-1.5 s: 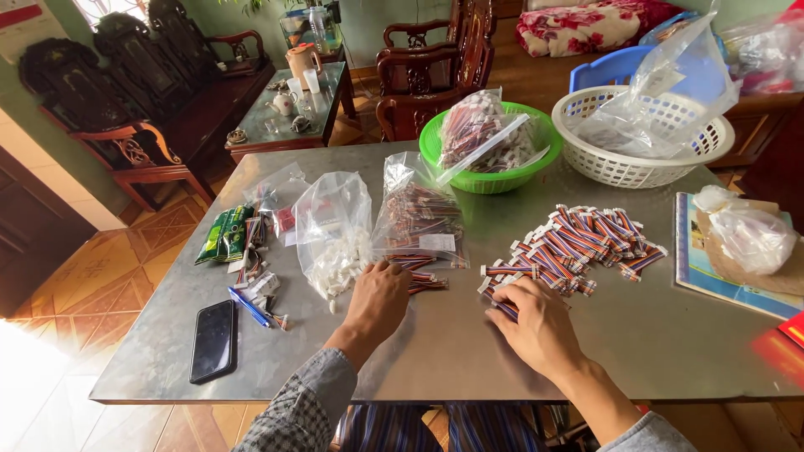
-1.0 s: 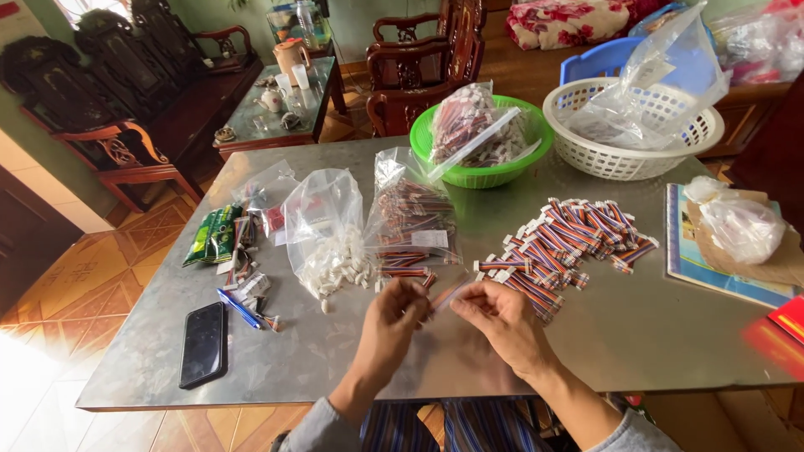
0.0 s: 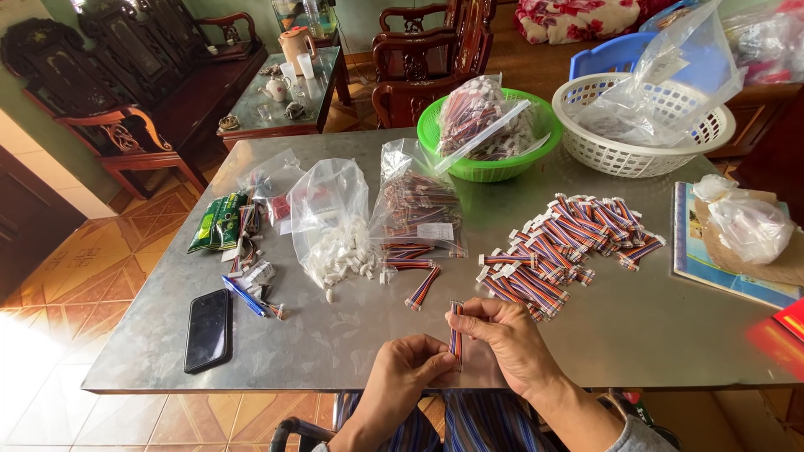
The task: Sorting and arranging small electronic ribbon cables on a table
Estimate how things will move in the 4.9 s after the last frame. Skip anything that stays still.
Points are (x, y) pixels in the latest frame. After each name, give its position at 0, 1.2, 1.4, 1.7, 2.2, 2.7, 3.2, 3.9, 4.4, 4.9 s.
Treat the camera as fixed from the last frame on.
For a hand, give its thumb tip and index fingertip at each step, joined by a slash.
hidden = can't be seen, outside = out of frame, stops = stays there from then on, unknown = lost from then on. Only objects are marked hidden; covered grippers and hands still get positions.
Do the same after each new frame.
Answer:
striped ribbon cable: (456, 333) (462, 307) (456, 312) (457, 313) (453, 318) stops
small white plastic connector: hidden hidden hidden hidden (430, 313) (437, 317) (439, 320) stops
left hand: (454, 355)/(454, 360) (391, 294)/(376, 287) (393, 278)/(375, 281) (376, 289)/(374, 292) (425, 313)/(434, 301) (430, 313)/(440, 304) (433, 316)/(444, 308) (440, 329)/(448, 316) stops
right hand: (450, 319)/(453, 323) (459, 311)/(458, 320) (456, 315)/(457, 327) (456, 315)/(463, 331) (452, 318)/(452, 329) (449, 321)/(448, 329) (451, 323)/(457, 342) (454, 331)/(464, 347) (449, 329)/(456, 345) (450, 329)/(455, 344)

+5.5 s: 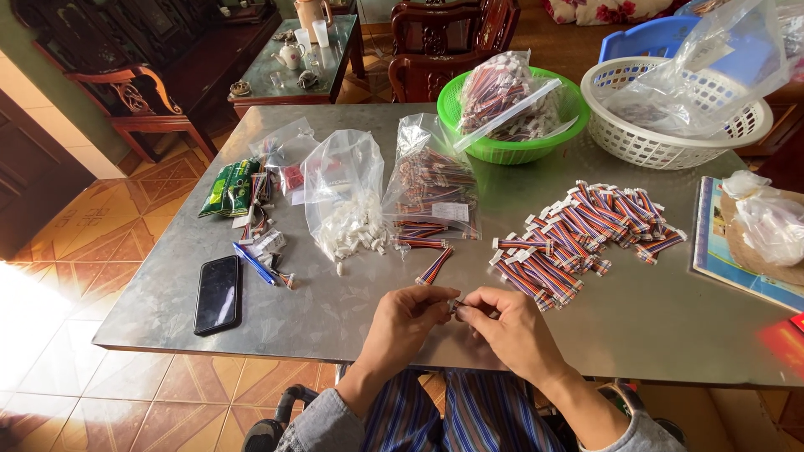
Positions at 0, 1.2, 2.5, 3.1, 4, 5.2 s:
striped ribbon cable: (435, 265) (435, 265) (474, 275) (471, 285) (463, 333) (477, 289)
left hand: (449, 307)/(457, 295) (446, 292)/(446, 310) (459, 300)/(462, 282) (463, 311)/(458, 277) (463, 305)/(456, 308) (359, 273)/(331, 261)
right hand: (459, 312)/(457, 321) (454, 310)/(458, 327) (463, 292)/(463, 303) (459, 301)/(461, 308) (453, 313)/(465, 331) (475, 292)/(473, 300)

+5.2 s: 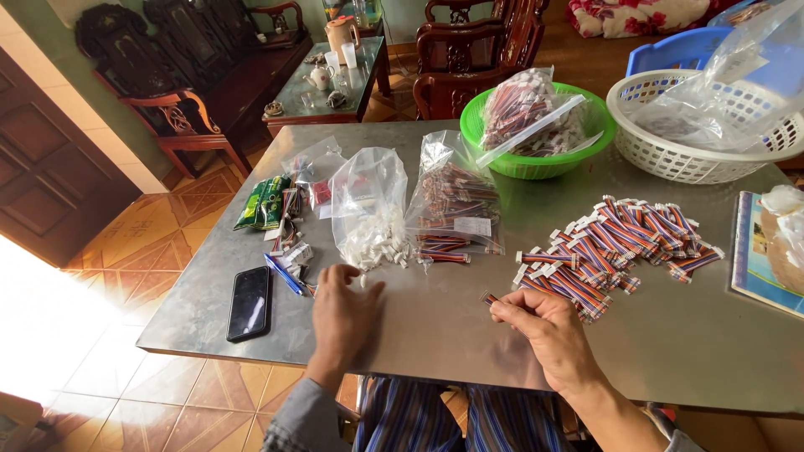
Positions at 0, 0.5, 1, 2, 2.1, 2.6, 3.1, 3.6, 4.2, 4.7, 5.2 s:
striped ribbon cable: (499, 304) (487, 315) (489, 315) (492, 326) (490, 321) (490, 322) (492, 319) (492, 322) (481, 322) (480, 322) (490, 316)
small white plastic connector: hidden (451, 301) (472, 309) (477, 319) (475, 318) (475, 319) (476, 317) (474, 317) hidden hidden hidden
left hand: (382, 286)/(355, 274) (448, 306)/(453, 303) (466, 307)/(472, 301) (471, 325)/(478, 311) (470, 321)/(477, 311) (471, 320)/(477, 311) (471, 318)/(479, 309) (469, 315)/(477, 309) (471, 315)/(477, 328) (465, 309)/(467, 329) (478, 310)/(475, 320)
right hand: (497, 307)/(494, 316) (484, 317)/(480, 324) (487, 317)/(482, 323) (486, 325)/(488, 341) (488, 324)/(491, 338) (485, 322)/(488, 331) (482, 325)/(492, 336) (482, 323)/(487, 338) (477, 321)/(476, 334) (474, 326)/(481, 343) (485, 320)/(489, 337)

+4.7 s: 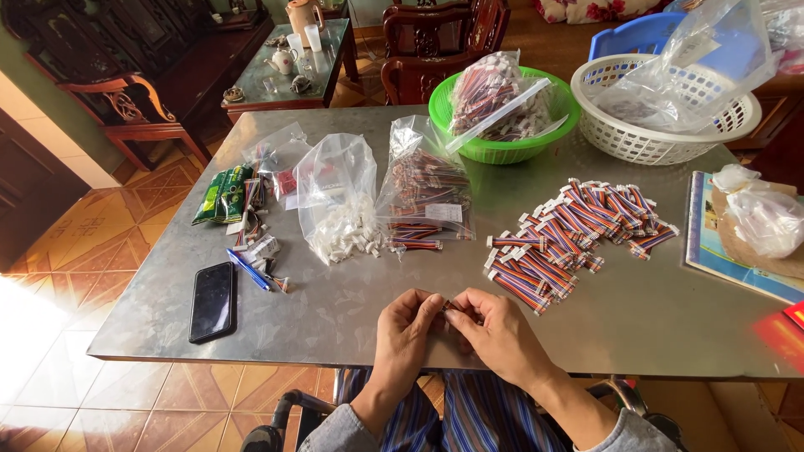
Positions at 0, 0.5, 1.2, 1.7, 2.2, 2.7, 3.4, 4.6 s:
striped ribbon cable: (454, 308) (463, 301) (519, 272) hidden hidden hidden hidden hidden
striped ribbon cable: hidden hidden hidden (465, 267) (461, 308) (453, 332) (446, 309) (463, 297)
left hand: (438, 296)/(441, 315) (451, 296)/(449, 306) (396, 240)/(396, 252) (466, 291)/(447, 277) (460, 329)/(438, 309) (448, 309)/(446, 300) (441, 294)/(438, 313) (434, 295)/(436, 296)
right hand: (448, 313)/(455, 329) (458, 306)/(463, 323) (508, 275)/(518, 280) (464, 287)/(459, 287) (452, 305)/(454, 316) (441, 317)/(446, 332) (445, 305)/(438, 313) (461, 299)/(462, 311)

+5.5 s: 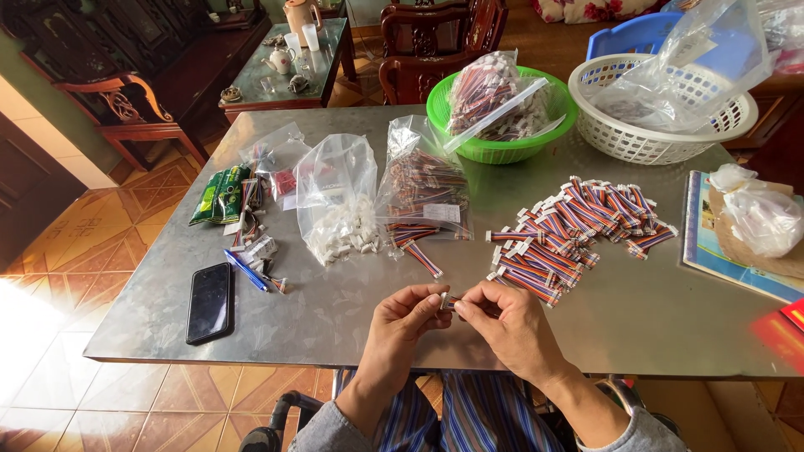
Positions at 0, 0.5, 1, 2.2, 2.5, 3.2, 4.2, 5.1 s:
striped ribbon cable: (461, 304) (465, 313) (461, 311) (464, 307) (461, 310) (454, 309) (450, 305) (503, 286)
left hand: (437, 299)/(447, 290) (445, 314)/(451, 297) (444, 312)/(449, 299) (444, 310)/(451, 297) (447, 311)/(454, 300) (443, 303)/(449, 316) (440, 294)/(444, 312) (413, 248)/(419, 249)
right hand: (458, 306)/(462, 321) (459, 311)/(463, 326) (459, 312)/(465, 328) (457, 313)/(460, 323) (455, 315)/(461, 330) (449, 310)/(451, 326) (446, 307)/(447, 322) (486, 291)/(493, 280)

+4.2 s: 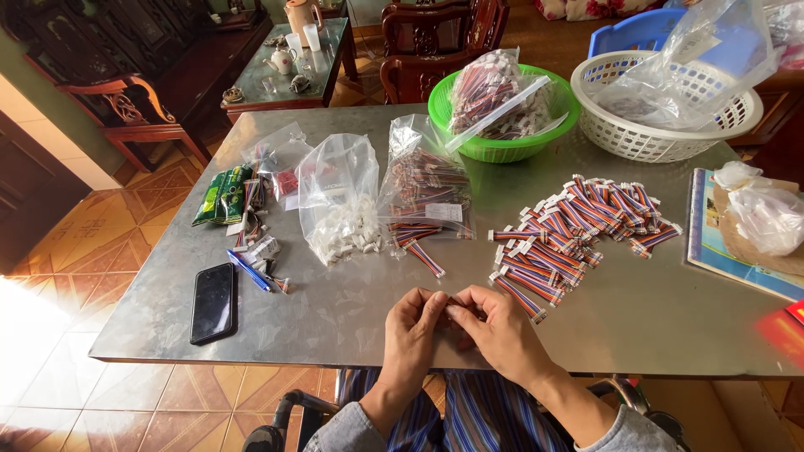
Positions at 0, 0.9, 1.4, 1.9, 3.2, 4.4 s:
striped ribbon cable: (452, 304) (505, 285) hidden hidden hidden hidden
striped ribbon cable: (426, 259) (426, 259) (475, 261) (468, 285) (459, 339) (462, 296)
left hand: (442, 294)/(447, 311) (415, 247)/(421, 248) (466, 287)/(462, 264) (465, 311)/(448, 271) (456, 305)/(456, 308) (387, 266)/(387, 255)
right hand: (448, 306)/(449, 321) (488, 290)/(495, 280) (465, 287)/(460, 290) (458, 301)/(458, 312) (448, 318)/(454, 332) (462, 299)/(461, 308)

